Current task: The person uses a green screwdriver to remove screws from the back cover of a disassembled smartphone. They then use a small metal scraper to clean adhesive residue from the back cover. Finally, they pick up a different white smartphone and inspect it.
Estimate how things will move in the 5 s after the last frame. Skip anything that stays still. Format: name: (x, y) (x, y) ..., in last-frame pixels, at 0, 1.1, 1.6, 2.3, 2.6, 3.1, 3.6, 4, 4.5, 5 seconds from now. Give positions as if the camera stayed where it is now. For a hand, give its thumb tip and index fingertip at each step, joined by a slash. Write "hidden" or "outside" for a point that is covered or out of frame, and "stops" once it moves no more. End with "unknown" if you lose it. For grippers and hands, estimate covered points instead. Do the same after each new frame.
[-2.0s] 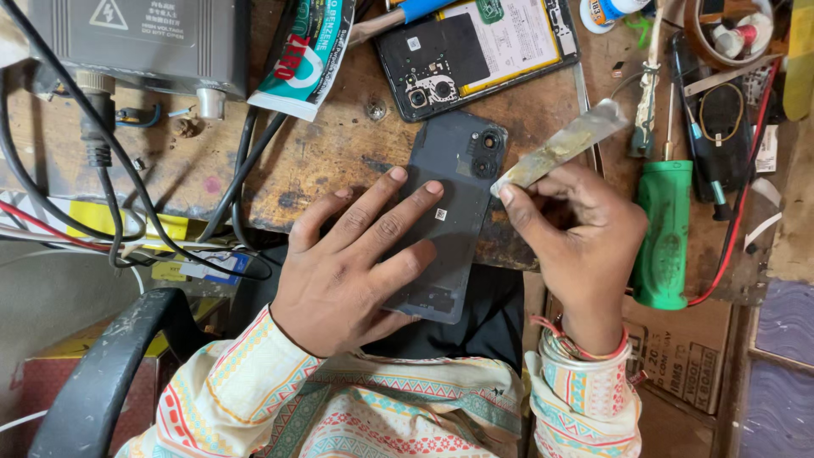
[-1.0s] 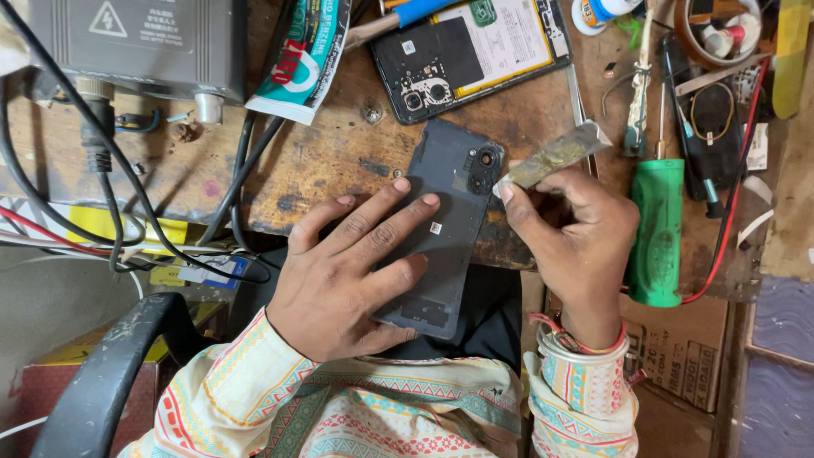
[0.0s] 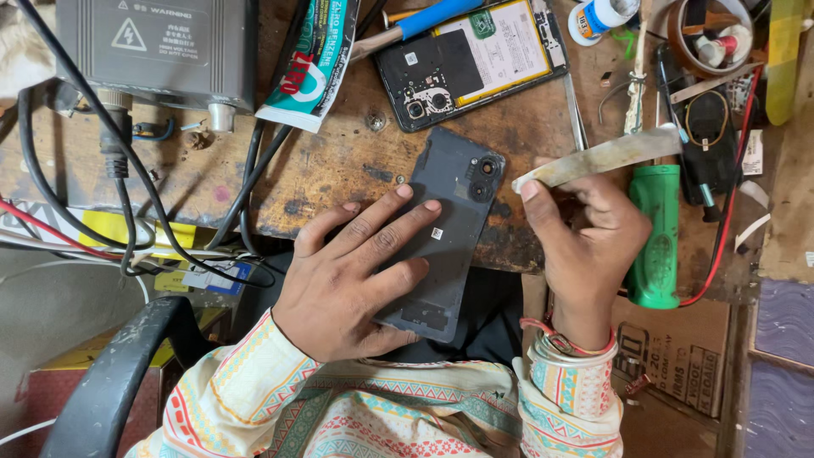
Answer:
dark gray phone back cover: (439, 234) (440, 250) (440, 251) (439, 252) (441, 255) (467, 264) (482, 274) (614, 215) (589, 207) outside
thin metal scraper: (598, 158) (536, 138) (550, 163) (528, 150) (546, 172) (620, 168) (598, 156) stops
left hand: (411, 336)/(413, 276) (412, 348)/(412, 286) (412, 349)/(408, 287) (412, 351)/(406, 290) (412, 352)/(406, 292) (408, 307)/(414, 275) (436, 375)/(483, 335) (490, 400)/(508, 362) (493, 403)/(504, 377) (488, 389)/(495, 385)
right hand: (529, 184)/(540, 171) (496, 156)/(503, 144) (496, 163)/(501, 148) (477, 153)/(485, 135) (492, 164)/(491, 149) (596, 218)/(637, 178) (438, 403)/(517, 312) (627, 309)/(674, 282) (587, 286)/(635, 265) outside

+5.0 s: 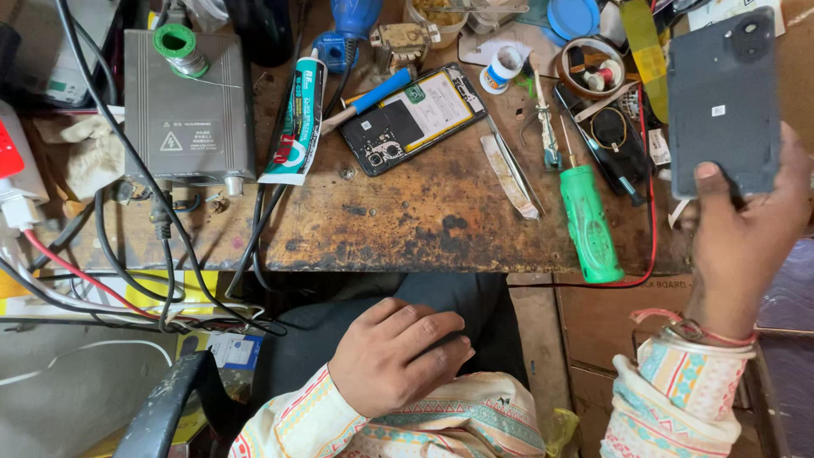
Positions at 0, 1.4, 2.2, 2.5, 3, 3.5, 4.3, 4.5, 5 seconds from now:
dark gray phone back cover: (722, 104) (664, 122) (728, 42) outside outside outside stops
white smartphone panel with flex cable: (506, 46) (506, 46) (506, 46) (506, 46) (506, 46) (506, 46) outside (627, 6) outside
brown tape roll: (593, 69) (593, 69) (593, 69) (593, 69) (593, 69) (592, 45) outside outside outside
left hand: (462, 356)/(460, 345) (419, 159)/(395, 90) (418, 149)/(393, 83) (416, 147)/(394, 79) (412, 143)/(389, 79) stops
right hand: (703, 168)/(777, 130) (645, 183)/(676, 178) (764, 115)/(771, 96) (660, 1)/outside outside (599, 32)/(617, 23) outside outside outside

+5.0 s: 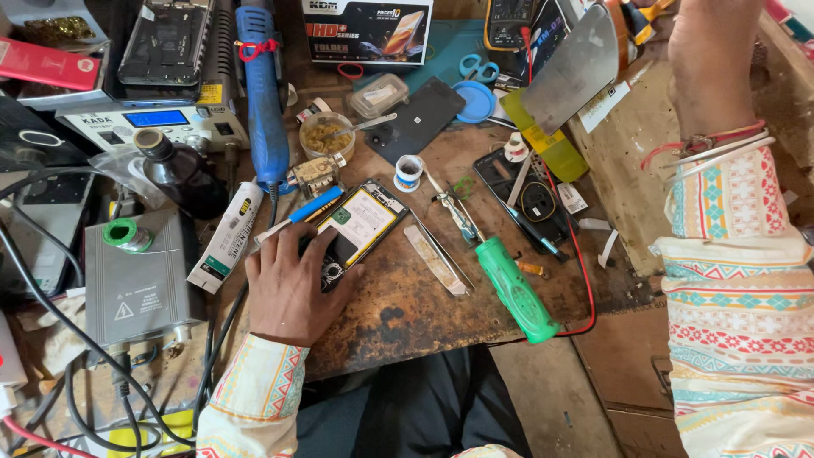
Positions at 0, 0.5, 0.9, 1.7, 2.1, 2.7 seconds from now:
white smartphone panel with flex cable: (572, 70) (634, 83) (606, 137) (504, 172) (526, 205) (519, 180)
brown tape roll: (619, 36) (652, 40) (609, 84) (598, 128) hidden hidden
left hand: (358, 273)/(328, 232) (484, 228)/(444, 163) (550, 142)/(532, 130) (467, 203)/(453, 181) (475, 235)/(467, 208) (484, 226)/(460, 207)
right hand: outside outside (652, 47)/(627, 45) (603, 121)/(638, 78) (618, 101)/(582, 101) (536, 172)/(538, 128)

